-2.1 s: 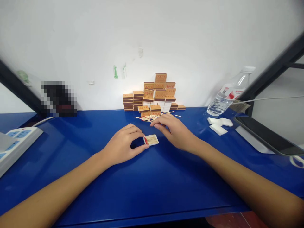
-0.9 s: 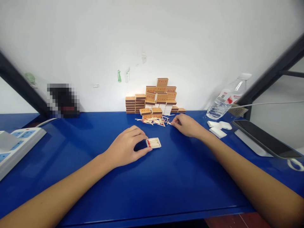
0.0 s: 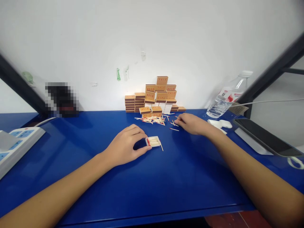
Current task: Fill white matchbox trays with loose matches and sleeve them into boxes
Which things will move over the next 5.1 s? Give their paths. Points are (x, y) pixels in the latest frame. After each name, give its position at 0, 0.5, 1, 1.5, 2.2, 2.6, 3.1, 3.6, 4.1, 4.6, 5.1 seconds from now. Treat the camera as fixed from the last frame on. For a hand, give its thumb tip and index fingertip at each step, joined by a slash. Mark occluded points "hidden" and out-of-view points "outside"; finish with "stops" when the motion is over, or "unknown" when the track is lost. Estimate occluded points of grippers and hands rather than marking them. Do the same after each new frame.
white matchbox tray with matches: (153, 142) (153, 142) (153, 142) (153, 142) (153, 141) (152, 142) (150, 134) (151, 138) (152, 141) stops
red-tipped match: (161, 146) (161, 146) (161, 146) (161, 146) (161, 146) (161, 146) (161, 146) (162, 137) (155, 141) hidden hidden
red-tipped match: (174, 130) (174, 130) (174, 130) (174, 130) (168, 131) (153, 141) hidden hidden hidden hidden hidden
left hand: (151, 147)/(150, 141) (151, 147)/(151, 141) (151, 147)/(151, 141) (151, 147)/(149, 140) (151, 146)/(149, 140) (151, 147)/(150, 140) (148, 140)/(146, 134) (149, 142)/(148, 137) (151, 146)/(150, 140) stops
right hand: (174, 122)/(180, 127) (174, 120)/(179, 123) (172, 124)/(180, 128) (172, 130)/(177, 131) (168, 131)/(172, 135) (155, 139)/(158, 142) (160, 133)/(165, 135) (162, 137)/(165, 140) (158, 139)/(159, 141) (170, 119)/(172, 121) (169, 119)/(171, 121)

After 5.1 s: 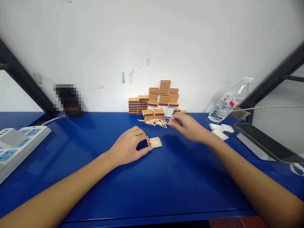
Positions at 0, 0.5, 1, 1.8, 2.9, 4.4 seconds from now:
right hand: (171, 121)/(173, 123) (166, 127)/(167, 129) (165, 125)/(168, 127) (156, 140)/(158, 143) (159, 141)/(160, 144) (175, 121)/(176, 124)

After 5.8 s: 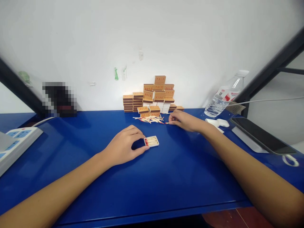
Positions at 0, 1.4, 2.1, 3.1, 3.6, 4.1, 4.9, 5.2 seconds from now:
red-tipped match: hidden hidden (166, 115) (151, 132) hidden hidden hidden hidden
right hand: (170, 122)/(171, 124) (175, 114)/(174, 115) (171, 115)/(171, 115) (152, 129)/(152, 130) (153, 131)/(154, 133) (162, 122)/(164, 123) (169, 126)/(164, 126) (170, 130)/(170, 132)

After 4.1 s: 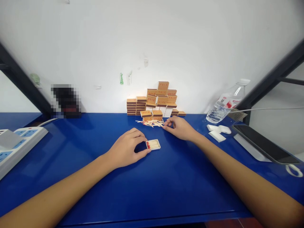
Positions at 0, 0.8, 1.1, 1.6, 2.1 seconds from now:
red-tipped match: hidden (170, 143) (170, 143) (167, 142) (153, 144)
right hand: (164, 126)/(166, 127) (171, 130)/(166, 130) (172, 134)/(172, 136) (169, 144)/(170, 143) (154, 141)/(157, 143)

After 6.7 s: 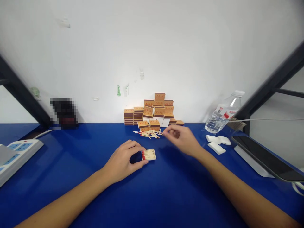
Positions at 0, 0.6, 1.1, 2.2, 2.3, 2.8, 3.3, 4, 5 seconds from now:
white matchbox tray with matches: (149, 155) (145, 148) (143, 141) (140, 140) (139, 140) hidden hidden hidden hidden
orange matchbox sleeve: (180, 123) (186, 120) (154, 137) (150, 136) (150, 135) (137, 134) (128, 109) stops
left hand: (147, 162)/(147, 153) (143, 153)/(143, 144) (140, 147)/(138, 138) (141, 146)/(137, 136) (142, 147)/(137, 135) (135, 140)/(133, 130) (126, 112)/(125, 108) (130, 115)/(125, 112) (146, 158)/(139, 157)
right hand: (165, 134)/(166, 136) (186, 120)/(188, 124) (158, 134)/(160, 135) (157, 137)/(153, 129) (155, 142)/(150, 128) (153, 143)/(150, 135) (159, 135)/(160, 142) (161, 136)/(162, 142) (208, 146)/(221, 145)

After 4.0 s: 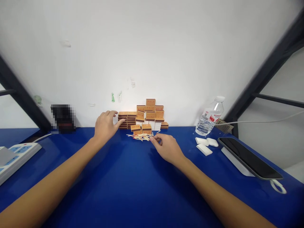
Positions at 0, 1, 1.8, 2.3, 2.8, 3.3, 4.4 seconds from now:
empty white matchbox tray: (204, 149) (204, 151) (132, 158) (137, 159) (135, 159) (135, 154) (139, 158)
left hand: (123, 119)/(118, 117) (135, 159)/(130, 158) (138, 167)/(135, 152) (136, 162)/(134, 151) (136, 157)/(133, 155) (135, 161)/(134, 153) (136, 163)/(137, 157)
right hand: (151, 138)/(152, 145) (198, 148)/(208, 146) (148, 150)/(149, 153) (147, 161)/(146, 161) (139, 165)/(141, 159) (150, 144)/(149, 143) (151, 150)/(155, 151)

